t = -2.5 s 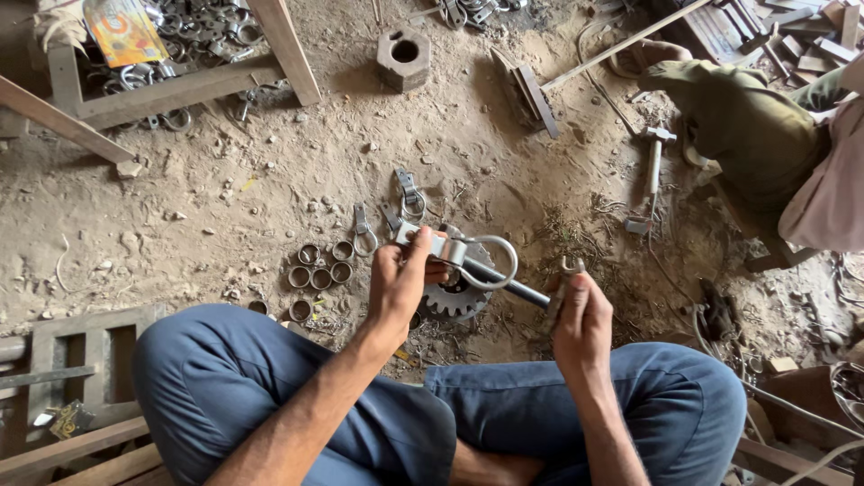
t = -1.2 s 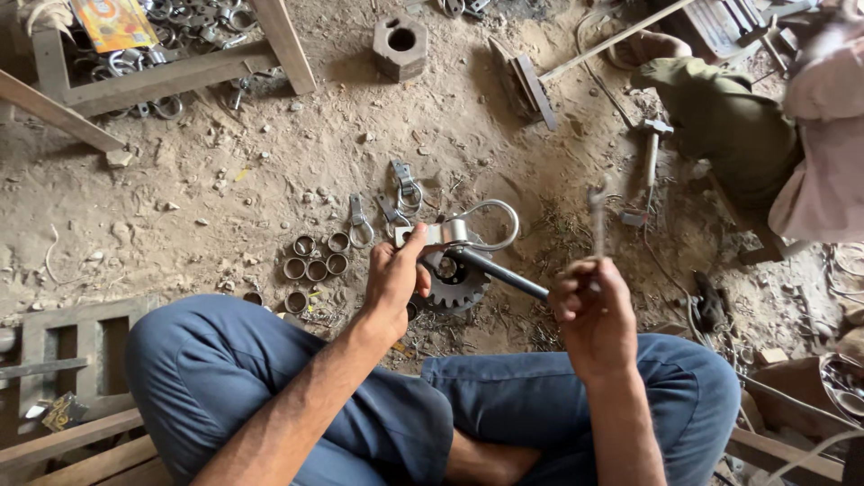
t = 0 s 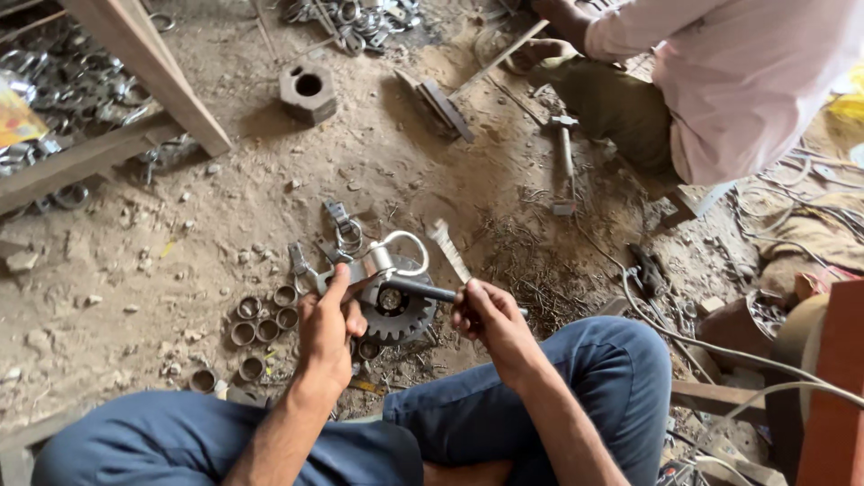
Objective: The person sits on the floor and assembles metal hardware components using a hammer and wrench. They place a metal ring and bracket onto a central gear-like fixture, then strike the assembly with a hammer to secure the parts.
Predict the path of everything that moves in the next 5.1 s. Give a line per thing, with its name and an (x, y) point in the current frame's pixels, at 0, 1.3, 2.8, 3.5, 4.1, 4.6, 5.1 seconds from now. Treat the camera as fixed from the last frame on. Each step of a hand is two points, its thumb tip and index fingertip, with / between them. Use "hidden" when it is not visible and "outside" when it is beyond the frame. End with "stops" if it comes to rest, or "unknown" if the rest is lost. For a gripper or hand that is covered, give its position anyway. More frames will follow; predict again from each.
metal shackle ring with bracket: (382, 262) (368, 250) (390, 261) (387, 258) (386, 262) (369, 279) (355, 280)
open-ended steel wrench: (456, 263) (453, 288) (425, 295) (455, 260) (514, 245) (416, 289) (426, 285)
left hand: (340, 269)/(353, 284) (324, 263)/(358, 273) (338, 267)/(371, 283) (345, 266)/(363, 290) (360, 269)/(375, 272) (367, 274)/(362, 259) (335, 260)/(333, 260)
right hand: (476, 281)/(462, 303) (457, 285)/(445, 310) (434, 292)/(432, 321) (463, 274)/(451, 300) (504, 260)/(483, 272) (423, 314)/(431, 337) (436, 311)/(431, 325)

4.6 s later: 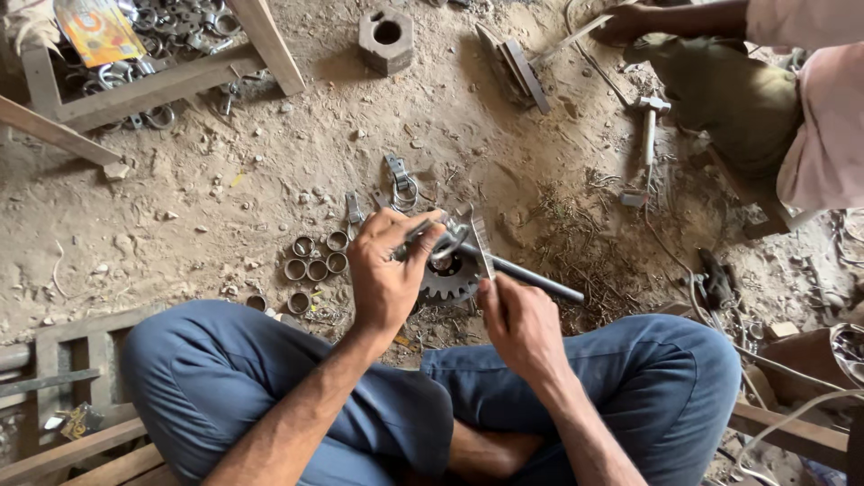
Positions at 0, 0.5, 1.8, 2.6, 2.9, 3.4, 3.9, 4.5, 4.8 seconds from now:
metal shackle ring with bracket: (440, 238) (427, 236) (404, 210) (408, 220) (418, 231) (412, 223) (412, 213) (413, 199) (468, 226)
open-ended steel wrench: (483, 257) (496, 253) (451, 275) (466, 263) (458, 275) (456, 270) (452, 266) (462, 272) (521, 255)
left hand: (440, 232)/(436, 216) (412, 212)/(408, 211) (367, 205)/(380, 206) (371, 212)/(380, 213) (380, 217)/(393, 221) (374, 215)/(386, 218) (376, 213)/(396, 215) (381, 213)/(398, 210) (422, 229)/(435, 233)
right hand: (487, 283)/(490, 307) (503, 282)/(494, 295) (458, 306)/(464, 322) (480, 291)/(462, 289) (469, 295)/(447, 284) (462, 289)/(444, 297) (459, 294)/(441, 304) (460, 295)/(449, 302) (511, 280)/(497, 284)

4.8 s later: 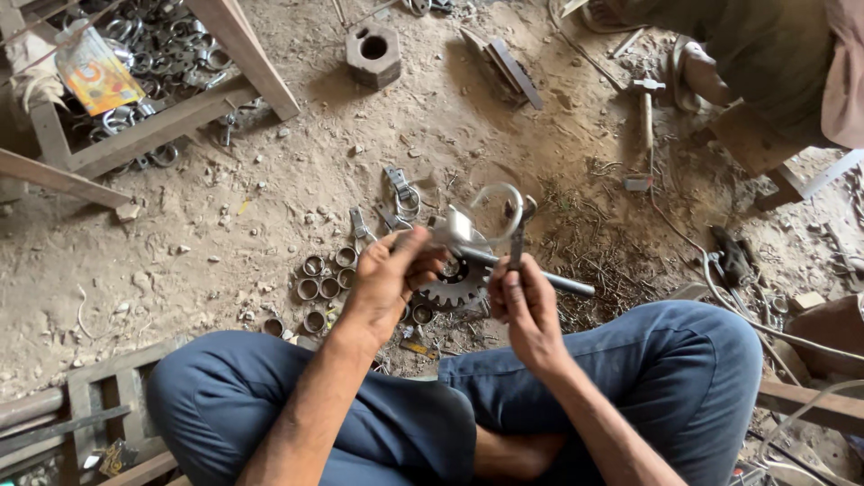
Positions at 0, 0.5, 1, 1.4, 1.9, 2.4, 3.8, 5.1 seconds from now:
metal shackle ring with bracket: (462, 225) (441, 221) (439, 220) (443, 215) (413, 219) (435, 226) (458, 257) (440, 279)
open-ended steel wrench: (517, 248) (518, 241) (551, 245) (538, 231) (507, 243) (483, 258) (528, 264) (492, 292)
left hand: (417, 233)/(431, 235) (402, 224)/(410, 223) (406, 226)/(412, 227) (409, 228)/(414, 228) (445, 251)/(422, 215) (446, 245)/(424, 230) (442, 248)/(444, 250) (428, 247)/(448, 270)
right hand: (509, 275)/(496, 280) (515, 265)/(507, 272) (543, 259)/(537, 260) (533, 253)/(526, 260) (515, 262)/(496, 265) (494, 273)/(490, 256) (511, 265)/(513, 264) (499, 288)/(488, 310)

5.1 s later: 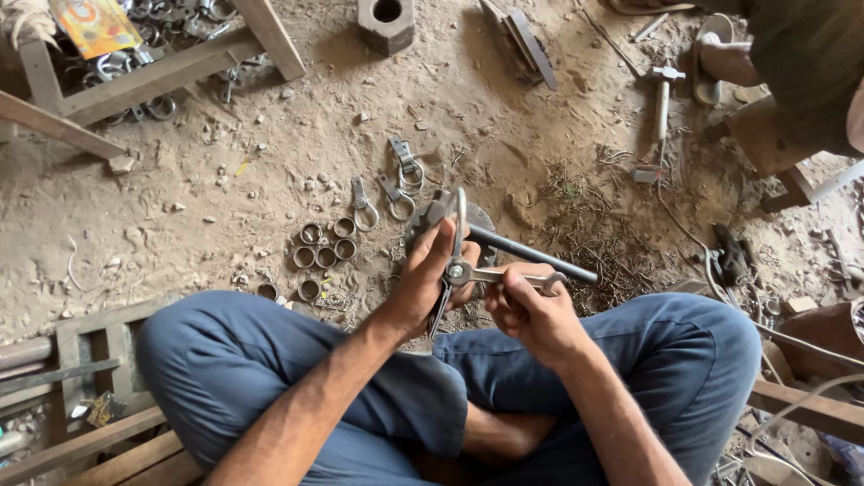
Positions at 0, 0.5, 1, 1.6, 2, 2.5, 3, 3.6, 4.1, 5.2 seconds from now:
metal shackle ring with bracket: (455, 259) (455, 253) (452, 256) (463, 284) (466, 272) (459, 268) (439, 243) (451, 254) (456, 265) (507, 262)
open-ended steel wrench: (505, 277) (507, 269) (496, 280) (505, 305) (513, 286) (512, 283) (480, 280) (494, 279) (503, 288) (562, 239)
left hand: (446, 225)/(462, 251) (448, 217)/(462, 240) (450, 222)/(467, 244) (489, 283)/(459, 292) (487, 259)/(492, 273) (467, 239)/(492, 248) (417, 213)/(452, 217) (451, 220)/(461, 237) (462, 229)/(468, 266) (500, 271)/(494, 263)
right hand: (513, 273)/(499, 294) (526, 259)/(512, 264) (501, 282)/(485, 277) (508, 314)/(499, 306) (513, 288)/(511, 288) (516, 284)/(512, 291) (487, 278)/(474, 297) (494, 282)/(487, 292) (501, 292)/(491, 301) (519, 265)/(535, 234)

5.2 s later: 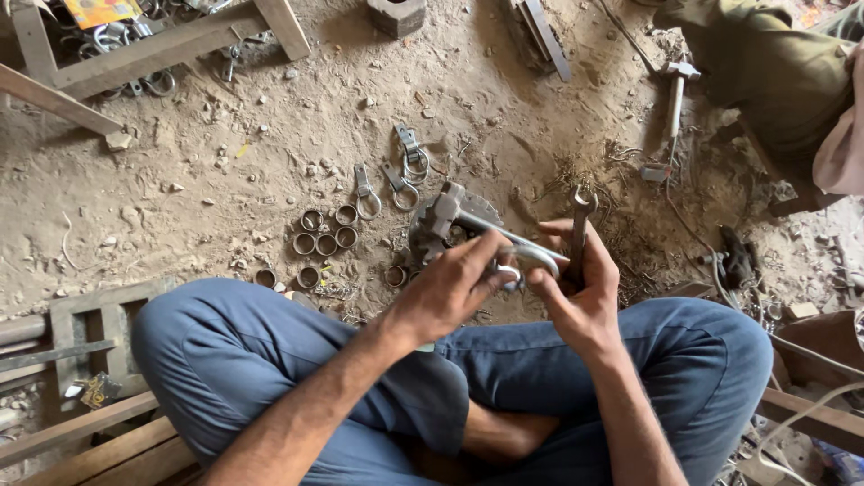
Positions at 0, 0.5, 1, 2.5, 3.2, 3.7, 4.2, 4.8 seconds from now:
metal shackle ring with bracket: (517, 263) (525, 291) (504, 286) (502, 253) (530, 247) (518, 274) (513, 265) (519, 254)
open-ended steel wrench: (578, 243) (576, 275) (568, 276) (519, 309) (621, 230) (566, 285) (547, 252) (593, 241)
left hand: (509, 273)/(503, 263) (511, 291)/(514, 270) (507, 271)/(505, 255) (507, 255)/(507, 262) (511, 271)/(512, 274) (514, 301)/(525, 269) (511, 290)/(498, 203) (517, 286)/(515, 238)
right hand: (531, 268)/(549, 236) (541, 269)/(543, 270) (544, 263)/(542, 251) (511, 307)/(510, 283) (577, 230)/(578, 230) (541, 271)/(547, 249) (541, 247)/(535, 264) (567, 235)/(558, 248)

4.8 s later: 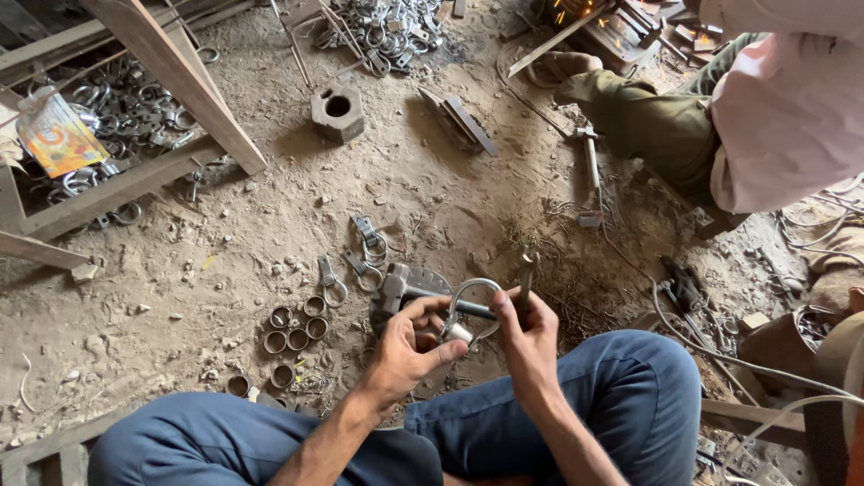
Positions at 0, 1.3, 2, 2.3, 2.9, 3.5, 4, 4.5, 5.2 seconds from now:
metal shackle ring with bracket: (463, 321) (439, 314) (455, 304) (491, 315) (451, 347) (458, 334) (477, 336) (421, 317) (423, 318)
open-ended steel wrench: (524, 297) (486, 345) (512, 329) (531, 325) (495, 312) (495, 337) (530, 310) (479, 319) (472, 336)
left hand: (463, 351)/(457, 307) (437, 344)/(439, 283) (436, 354)/(443, 277) (462, 367)/(466, 310) (444, 330)/(432, 297) (444, 329)/(450, 306) (480, 365)/(470, 326) (408, 304)/(421, 306) (412, 305)/(429, 313)
right hand: (500, 296)/(497, 309) (465, 353)/(456, 318) (493, 317)/(494, 303) (535, 282)/(531, 313) (487, 312)/(501, 342) (472, 343)/(477, 332) (506, 314)/(498, 309) (483, 318)/(481, 306) (457, 342)/(462, 319)

